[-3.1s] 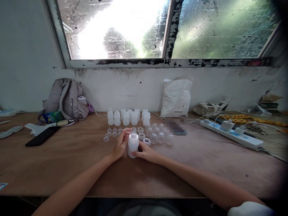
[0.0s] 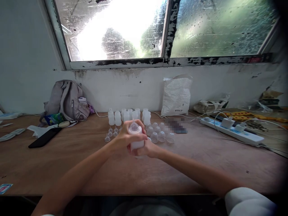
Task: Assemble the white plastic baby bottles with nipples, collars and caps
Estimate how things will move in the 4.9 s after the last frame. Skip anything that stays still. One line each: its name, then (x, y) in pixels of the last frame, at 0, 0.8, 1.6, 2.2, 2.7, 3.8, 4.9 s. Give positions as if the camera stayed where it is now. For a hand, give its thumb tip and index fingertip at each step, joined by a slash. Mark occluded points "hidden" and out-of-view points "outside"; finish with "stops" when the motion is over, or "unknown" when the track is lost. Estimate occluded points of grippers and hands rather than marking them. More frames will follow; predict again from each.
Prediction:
white plastic baby bottle: (137, 140) (138, 139) (131, 138) (141, 141) (140, 145) (139, 144) (138, 143)
clear dome cap: (154, 137) (154, 137) (155, 137) (154, 137) (153, 126) (151, 133) (153, 144)
left hand: (146, 137)/(143, 134) (145, 130)/(143, 129) (137, 133)/(134, 130) (147, 151)/(144, 143) (145, 142)/(145, 142) (144, 142)/(142, 137) (132, 134)/(135, 137)
right hand: (131, 152)/(130, 145) (134, 146)/(134, 144) (150, 131)/(152, 130) (151, 138)/(151, 134) (157, 122)/(157, 120) (148, 135)/(147, 131) (146, 136)/(145, 139)

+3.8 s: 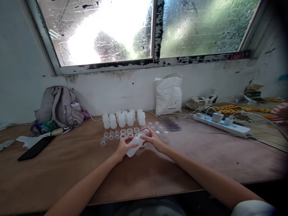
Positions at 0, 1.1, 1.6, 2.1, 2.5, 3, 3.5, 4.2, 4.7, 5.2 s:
white plastic baby bottle: (134, 146) (133, 145) (133, 146) (142, 156) (134, 144) (136, 148) (136, 150) (137, 153) (131, 145) (133, 147)
clear dome cap: (144, 134) (146, 145) (148, 146) (159, 163) (149, 144) (151, 148) (150, 150) (151, 155) (144, 143) (146, 145)
left hand: (138, 144)/(137, 139) (127, 136)/(129, 139) (127, 137)/(129, 141) (133, 141)/(136, 146) (125, 136)/(128, 141) (127, 138)/(130, 144) (126, 140)/(130, 145) (126, 146)/(130, 151) (126, 137)/(128, 140) (125, 137)/(127, 142)
right hand: (141, 136)/(141, 132) (140, 138)/(139, 140) (143, 137)/(141, 140) (139, 139)/(139, 145) (144, 131)/(141, 138) (145, 134)/(144, 142) (145, 136)/(143, 144) (143, 141)/(143, 148) (141, 142)/(140, 139) (143, 138)/(142, 142)

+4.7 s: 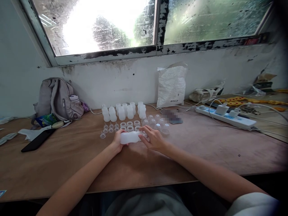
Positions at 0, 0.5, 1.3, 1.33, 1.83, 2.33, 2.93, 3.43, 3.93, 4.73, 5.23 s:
white plastic baby bottle: (130, 137) (133, 140) (131, 132) (131, 131) (133, 138) (133, 139) (122, 88) (113, 102) (111, 107) (111, 109) (111, 111)
white plastic baby bottle: (113, 115) (113, 115) (113, 115) (113, 115) (113, 115) (113, 115) (113, 115) (113, 115) (113, 115) (113, 113) (125, 132)
clear dome cap: (144, 136) (146, 138) (144, 132) (144, 132) (145, 138) (145, 139) (133, 85) (113, 95) (111, 102) (111, 103) (110, 104)
left hand: (125, 130)/(127, 133) (124, 130)/(127, 135) (125, 128)/(126, 125) (125, 126)/(126, 125) (125, 130)/(128, 134) (124, 132)/(127, 134) (114, 122)/(115, 120) (108, 123)/(111, 123) (115, 128)/(116, 127) (114, 122)/(108, 115) (130, 133)/(126, 126)
right hand: (140, 135)/(139, 132) (143, 131)/(142, 135) (142, 125)/(142, 130) (143, 125)/(142, 130) (143, 129)/(138, 134) (140, 129)/(139, 136) (128, 84)/(132, 80) (111, 96)/(112, 92) (109, 104)/(110, 102) (113, 102)/(114, 104) (145, 123)/(144, 119)

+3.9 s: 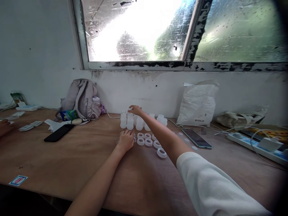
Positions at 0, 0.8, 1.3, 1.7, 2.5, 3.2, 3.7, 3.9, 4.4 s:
white plastic baby bottle: (130, 122) (133, 120) (145, 145) (146, 147) (148, 149) (146, 143) (147, 148) (149, 150) (153, 155)
clear dome cap: (183, 149) (183, 149) (183, 149) (178, 152) (152, 138) (164, 151) (164, 152) (165, 154) (171, 159)
left hand: (133, 138)/(134, 136) (136, 131)/(131, 123) (155, 148)/(149, 139) (157, 154)/(152, 144) (156, 157)/(155, 152) (148, 140)/(143, 135) (147, 141)/(147, 142) (144, 138)/(146, 143) (148, 145)/(150, 151)
right hand: (128, 111)/(129, 108) (136, 110)/(136, 112) (172, 140)/(169, 135) (178, 152)/(173, 149) (149, 137)/(145, 136) (164, 145)/(160, 144) (164, 146)/(160, 145) (165, 147)/(159, 147) (168, 153)/(160, 146)

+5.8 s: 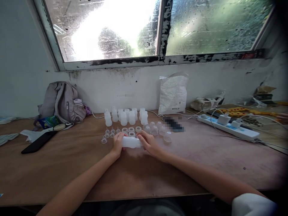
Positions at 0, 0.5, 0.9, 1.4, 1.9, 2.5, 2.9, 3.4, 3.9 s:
white plastic baby bottle: (131, 142) (131, 144) (133, 147) (131, 141) (121, 128) (115, 117) (115, 119) stops
clear dome cap: (144, 142) (143, 143) (144, 148) (144, 143) (125, 119) (115, 108) (114, 111) stops
left hand: (124, 134)/(126, 138) (122, 135)/(126, 140) (126, 141)/(128, 142) (130, 142)/(129, 135) (126, 134)/(121, 128) (114, 133)/(115, 132) (110, 131)/(111, 131) (111, 132)/(111, 132) (112, 135)/(112, 132)
right hand: (139, 137)/(137, 139) (138, 138)/(139, 142) (137, 139)/(137, 145) (140, 135)/(138, 138) (125, 124)/(125, 116) (113, 110)/(116, 106) (113, 113)/(115, 109) stops

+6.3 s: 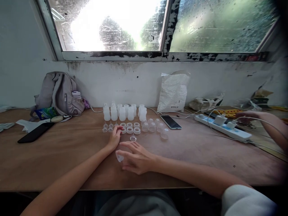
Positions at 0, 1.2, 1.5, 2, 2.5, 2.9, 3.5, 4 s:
white screw collar ring: (120, 156) (139, 136) (139, 132) (134, 137) (134, 135) (133, 137) stops
left hand: (120, 129)/(123, 128) (131, 140)/(134, 139) (131, 141)/(134, 139) (130, 140)/(128, 140) (129, 139)/(130, 134) (131, 140)/(132, 136) (133, 143)/(135, 136) (133, 138)/(133, 135)
right hand: (127, 168)/(119, 153) (138, 135)/(139, 135) (140, 132)/(141, 133) (136, 142)/(135, 133) (135, 139)/(135, 132) (134, 141)/(134, 135) (135, 136)/(135, 137) (136, 133)/(136, 138)

